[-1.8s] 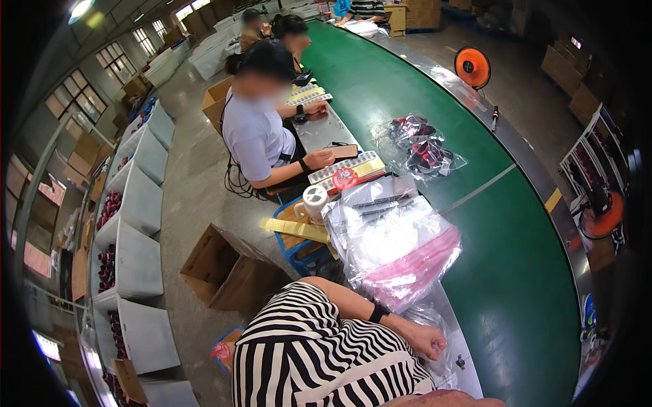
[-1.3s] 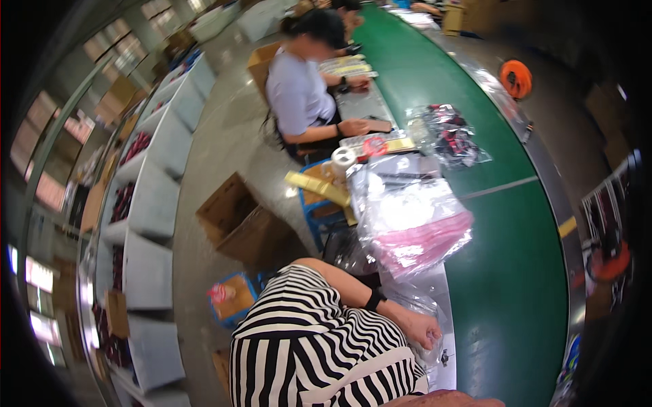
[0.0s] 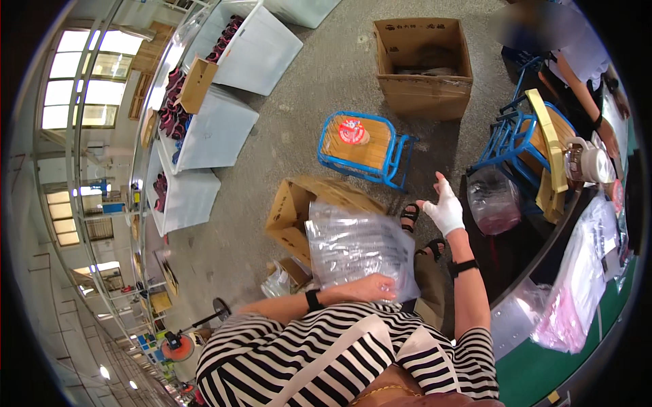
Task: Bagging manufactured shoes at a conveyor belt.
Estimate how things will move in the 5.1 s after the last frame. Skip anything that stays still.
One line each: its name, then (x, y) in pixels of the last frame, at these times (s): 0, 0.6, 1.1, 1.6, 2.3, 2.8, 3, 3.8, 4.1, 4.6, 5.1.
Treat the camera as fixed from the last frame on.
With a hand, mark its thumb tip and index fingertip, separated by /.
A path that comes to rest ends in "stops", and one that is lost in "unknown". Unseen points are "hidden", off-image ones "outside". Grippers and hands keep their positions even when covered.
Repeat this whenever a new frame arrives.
bubble tea cup with red lid and straw: (354, 133) (351, 135) (384, 131) (449, 140) (543, 188) (582, 228) (588, 253) outside outside outside outside
bunch of clear plastic bags: (361, 250) (348, 269) (351, 261) (360, 260) (372, 257) (385, 257) (391, 253) (364, 239) (367, 236) stops
left hand: (395, 298)/(391, 295) (360, 302)/(366, 302) (374, 297)/(374, 299) (383, 288)/(384, 284) (398, 283)/(400, 277) (411, 284)/(411, 277) (414, 283)/(412, 274) (401, 283)/(411, 275) (402, 284)/(413, 276) stops
right hand: (425, 203)/(442, 173) (356, 152)/(365, 126) (385, 148)/(393, 132) (440, 159)/(457, 133) (528, 193)/(544, 165) (565, 229)/(592, 186) (563, 259)/(598, 197) (430, 331)/(467, 316) (432, 338)/(475, 329) (438, 333)/(475, 325) (449, 328)/(479, 312)

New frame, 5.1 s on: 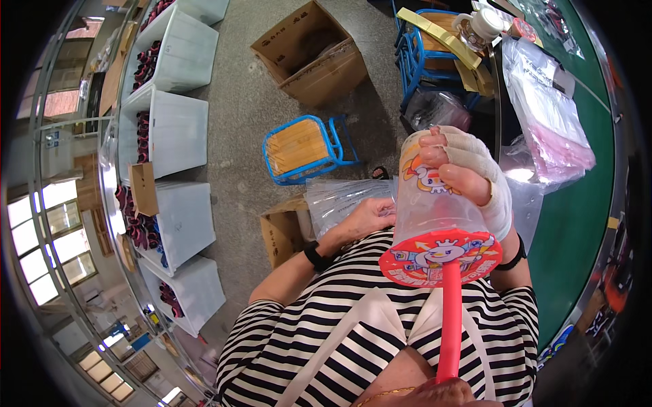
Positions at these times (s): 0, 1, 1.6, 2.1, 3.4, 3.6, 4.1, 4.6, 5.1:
bubble tea cup with red lid and straw: (439, 214) (428, 220) (426, 218) (427, 211) (428, 212) (428, 213) (428, 215) (467, 142) (500, 111)
bunch of clear plastic bags: (347, 203) (343, 203) (343, 203) (344, 202) (343, 198) (342, 197) (345, 197) (363, 196) (365, 195)
left hand: (400, 220)/(408, 211) (393, 221)/(398, 214) (392, 221)/(397, 215) (393, 219)/(399, 210) (392, 219)/(398, 211) (393, 219)/(398, 210) (393, 217)/(399, 207) (397, 214)/(397, 211) (400, 211)/(392, 209)
right hand: (437, 203)/(436, 165) (427, 208)/(424, 169) (425, 210)/(424, 172) (424, 205)/(424, 166) (422, 207)/(425, 164) unknown

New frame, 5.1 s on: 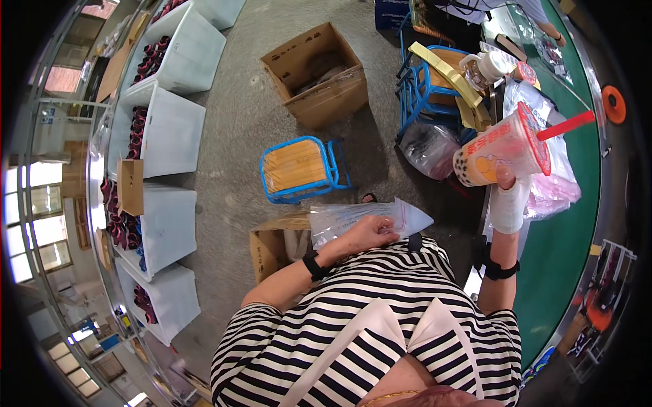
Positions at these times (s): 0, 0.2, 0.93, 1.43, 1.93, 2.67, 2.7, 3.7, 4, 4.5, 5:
bubble tea cup with red lid and straw: (503, 151) (515, 148) (520, 141) (521, 141) (532, 141) (536, 138) (536, 139) (548, 144) (547, 163) (485, 238) (458, 270)
right hand: (499, 164)/(506, 139) (515, 159)/(521, 135) (527, 144)/(527, 125) (531, 148)/(532, 128) (537, 145)/(541, 128) (538, 142)/(540, 130) (536, 143)/(539, 130) (545, 152)/(551, 140) (523, 168)/(552, 153) (477, 226)/(516, 202) (453, 253)/(482, 242)

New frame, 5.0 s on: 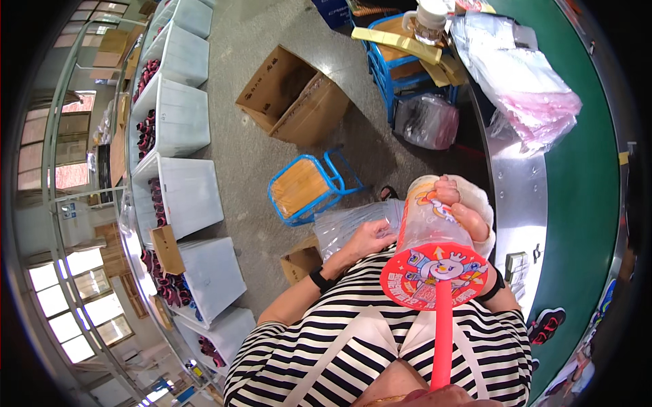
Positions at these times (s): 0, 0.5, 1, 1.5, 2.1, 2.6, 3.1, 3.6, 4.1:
bubble tea cup with red lid and straw: (435, 247) (435, 236) (442, 225) (448, 226) (456, 225) (450, 224) (442, 226) (441, 223) (435, 224)
left hand: (395, 234)/(386, 234) (399, 243)/(391, 241) (402, 243)/(398, 241) (402, 238)/(396, 239) (403, 233)/(398, 235) stops
right hand: (429, 229)/(449, 209) (431, 236)/(444, 214) (438, 229)/(446, 209) (446, 227)/(453, 206) (446, 230)/(462, 204) (447, 223)/(460, 202) (440, 228)/(453, 205) (438, 226)/(452, 200) (426, 221)/(436, 187)

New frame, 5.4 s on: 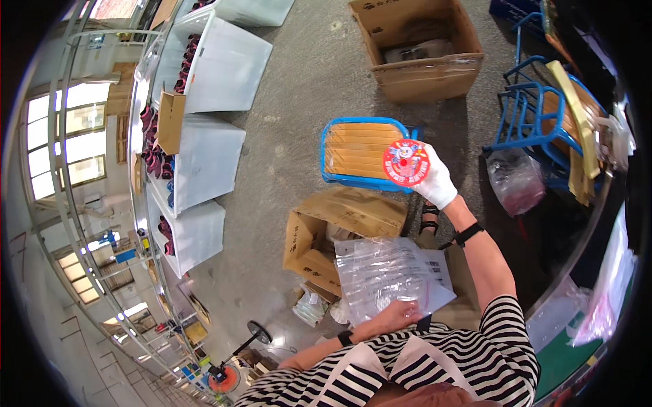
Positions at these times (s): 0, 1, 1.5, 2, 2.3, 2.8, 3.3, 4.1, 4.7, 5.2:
bubble tea cup with red lid and straw: (406, 163) (366, 145) stops
bunch of clear plastic bags: (389, 278) (393, 278) (405, 270) (496, 308) (544, 332) (547, 361) (529, 380) (556, 391) (565, 371) (566, 377)
pair of black and red sneakers: hidden hidden hidden hidden hidden hidden hidden outside (519, 401) (521, 400)
left hand: (422, 317)/(417, 313) (425, 317)/(419, 319) (444, 286)/(440, 280) (523, 326)/(524, 320) (560, 331)/(561, 329) (506, 406)/(507, 406) (526, 400)/(530, 395) unknown
right hand: (409, 164)/(411, 147) (401, 170)/(405, 137) (494, 248)/(493, 250) (503, 339)/(501, 323) (521, 357)/(518, 358) (529, 352)/(536, 347) (514, 356)/(519, 351) (517, 397)/(512, 400) (525, 364)/(515, 370) (523, 372)/(516, 376)

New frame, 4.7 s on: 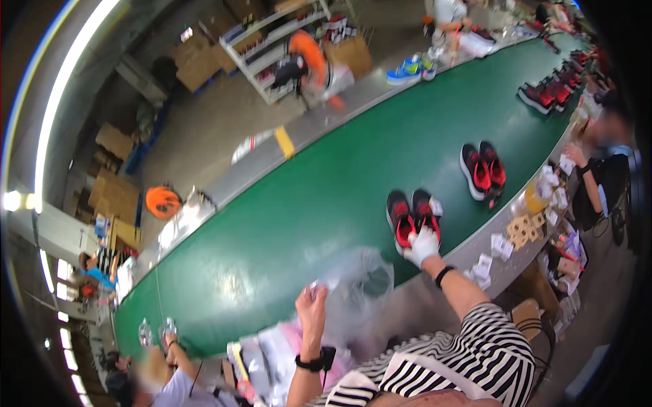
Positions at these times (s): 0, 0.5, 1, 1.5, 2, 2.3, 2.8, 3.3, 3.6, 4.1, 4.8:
bunch of clear plastic bags: (351, 290) (349, 290) (350, 299) (338, 252) (367, 259) (376, 246) (384, 266) (329, 285) (347, 296) (367, 283) (386, 302)
pair of black and red sneakers: (413, 219) (413, 220) (403, 263) (400, 271) (397, 289) (402, 271) (360, 250) (324, 232) stops
single clear plastic bag: hidden hidden hidden hidden hidden (399, 254) (360, 244) (323, 233) stops
left hand: (323, 288)/(321, 294) (322, 287)/(322, 292) (326, 257)/(328, 258) (378, 230)/(373, 231) (399, 275)/(401, 270) (387, 269)/(385, 264) (403, 293)/(408, 284) (371, 273)/(366, 268) (358, 269)/(360, 266) (359, 269)/(359, 268) (419, 296)/(416, 291)
right hand: (404, 249)/(416, 239) (407, 250)/(416, 239) (453, 257)/(439, 249) (399, 320)/(409, 301) (393, 299)/(402, 285) (389, 307)/(391, 301) (382, 286)/(380, 282) (344, 289)/(342, 284) (376, 277)/(377, 281) (427, 243)/(428, 238) (410, 296)/(402, 289)

